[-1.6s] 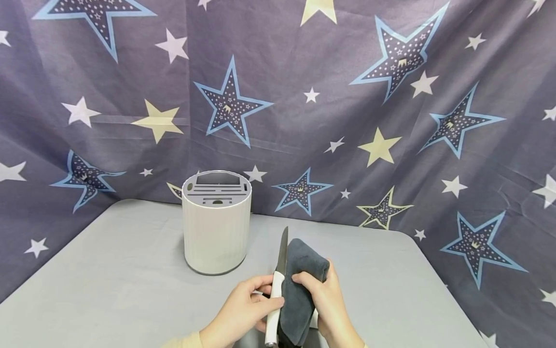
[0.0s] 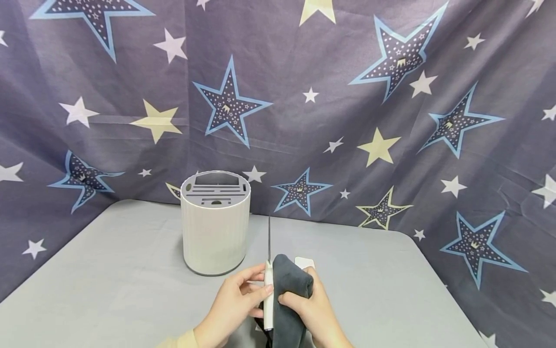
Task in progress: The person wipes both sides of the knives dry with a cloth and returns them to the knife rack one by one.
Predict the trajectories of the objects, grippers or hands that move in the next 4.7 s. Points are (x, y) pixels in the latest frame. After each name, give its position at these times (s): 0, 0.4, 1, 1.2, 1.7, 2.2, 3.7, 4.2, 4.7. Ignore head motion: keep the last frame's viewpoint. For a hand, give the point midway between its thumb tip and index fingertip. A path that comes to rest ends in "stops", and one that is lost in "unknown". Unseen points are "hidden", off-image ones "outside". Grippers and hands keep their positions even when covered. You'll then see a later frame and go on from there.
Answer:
white-handled knife with steel blade: (268, 270) (269, 270) (276, 279) (278, 279) (277, 279) (270, 271) (274, 276) (279, 284) (278, 284)
left hand: (263, 274) (264, 277) (271, 284) (273, 285) (271, 286) (264, 277) (269, 283) (274, 292) (273, 290)
right hand: (279, 287) (280, 285) (287, 277) (289, 277) (288, 276) (281, 282) (284, 272) (291, 264) (290, 265)

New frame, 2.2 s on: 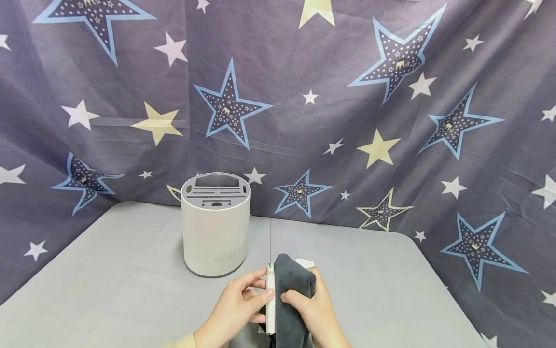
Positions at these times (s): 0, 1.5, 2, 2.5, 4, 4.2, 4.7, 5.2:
white-handled knife with steel blade: (270, 273) (274, 277) (279, 285) (278, 285) (267, 270) (270, 273) (278, 284) (280, 289)
left hand: (264, 279) (269, 284) (274, 294) (273, 292) (262, 280) (264, 284) (272, 294) (275, 300)
right hand: (281, 283) (284, 273) (291, 265) (290, 267) (279, 276) (282, 275) (290, 269) (294, 266)

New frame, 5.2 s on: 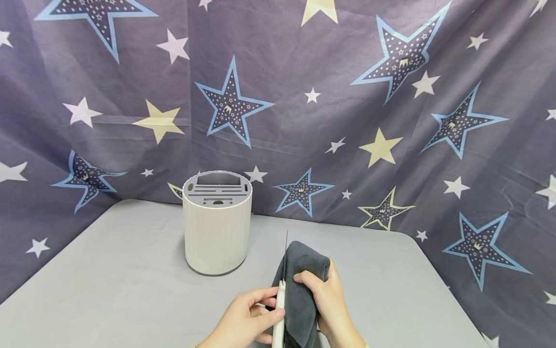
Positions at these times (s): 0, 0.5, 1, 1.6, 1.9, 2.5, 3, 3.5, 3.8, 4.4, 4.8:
white-handled knife with steel blade: (281, 288) (276, 281) (270, 272) (269, 272) (272, 276) (278, 285) (275, 283) (268, 275) (266, 271) (260, 260) (255, 247)
dark gray cloth: (301, 291) (297, 293) (292, 296) (291, 297) (294, 295) (298, 290) (296, 290) (290, 294) stops
left hand: (276, 299) (270, 290) (264, 281) (264, 282) (268, 286) (272, 298) (270, 296) (262, 284) (260, 279) (254, 268) (246, 257)
right hand: (295, 265) (288, 273) (281, 278) (280, 279) (284, 274) (291, 264) (288, 266) (280, 272) (278, 275) (285, 271) (287, 270)

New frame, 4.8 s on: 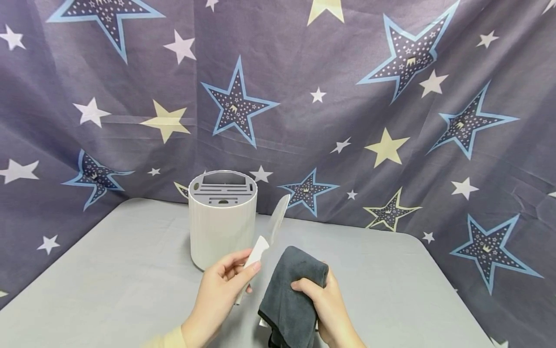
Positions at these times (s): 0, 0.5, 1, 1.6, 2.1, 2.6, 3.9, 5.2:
white-handled knife with steel blade: (260, 246) (263, 232) (262, 227) (242, 202) (221, 178) (212, 173) (225, 177) (234, 182)
dark gray cloth: (292, 295) (291, 294) (292, 294) (295, 293) (301, 284) (305, 278) (308, 280) (312, 278)
left hand: (251, 256) (243, 245) (239, 234) (219, 194) (204, 172) (196, 166) (213, 160) (224, 172)
right hand: (291, 270) (290, 271) (292, 269) (294, 267) (299, 260) (302, 262) (306, 263) (310, 261)

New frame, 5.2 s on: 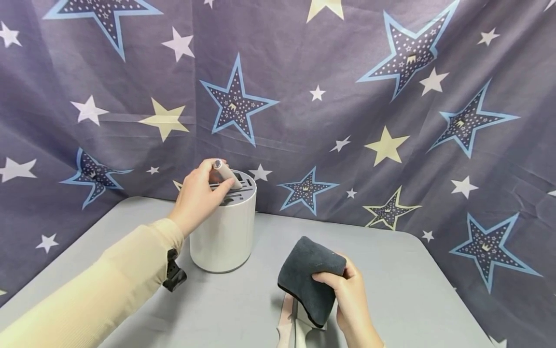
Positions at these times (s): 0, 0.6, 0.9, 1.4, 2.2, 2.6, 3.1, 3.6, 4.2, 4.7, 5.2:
dark gray cloth: (311, 277) (318, 275) (322, 275) (325, 274) (331, 272) (331, 272) (333, 271) (332, 267) (326, 267) (323, 262) (317, 255)
white-handled knife with pink blade: (285, 324) (285, 324) (285, 324) (285, 324) hidden hidden (278, 314) (270, 291) (268, 284) stops
left hand: (223, 170) (241, 194) (257, 224) (271, 282) unknown
right hand: (309, 260) (317, 259) (321, 260) (324, 260) (331, 258) (331, 258) (331, 257) (330, 255) (325, 256) (320, 255) (314, 253)

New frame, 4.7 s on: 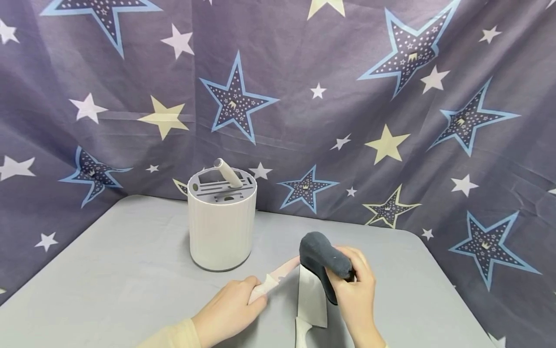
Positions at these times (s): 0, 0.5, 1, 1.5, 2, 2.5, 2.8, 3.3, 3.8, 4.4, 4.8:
dark gray cloth: (324, 261) (318, 253) (317, 255) (309, 261) (308, 263) (308, 262) (312, 260) (318, 257) (326, 254) (337, 254) (331, 259)
right hand: (320, 253) (314, 251) (304, 255) (290, 263) (281, 267) (281, 271) (286, 271) (291, 265) (298, 258) (313, 251) (307, 257)

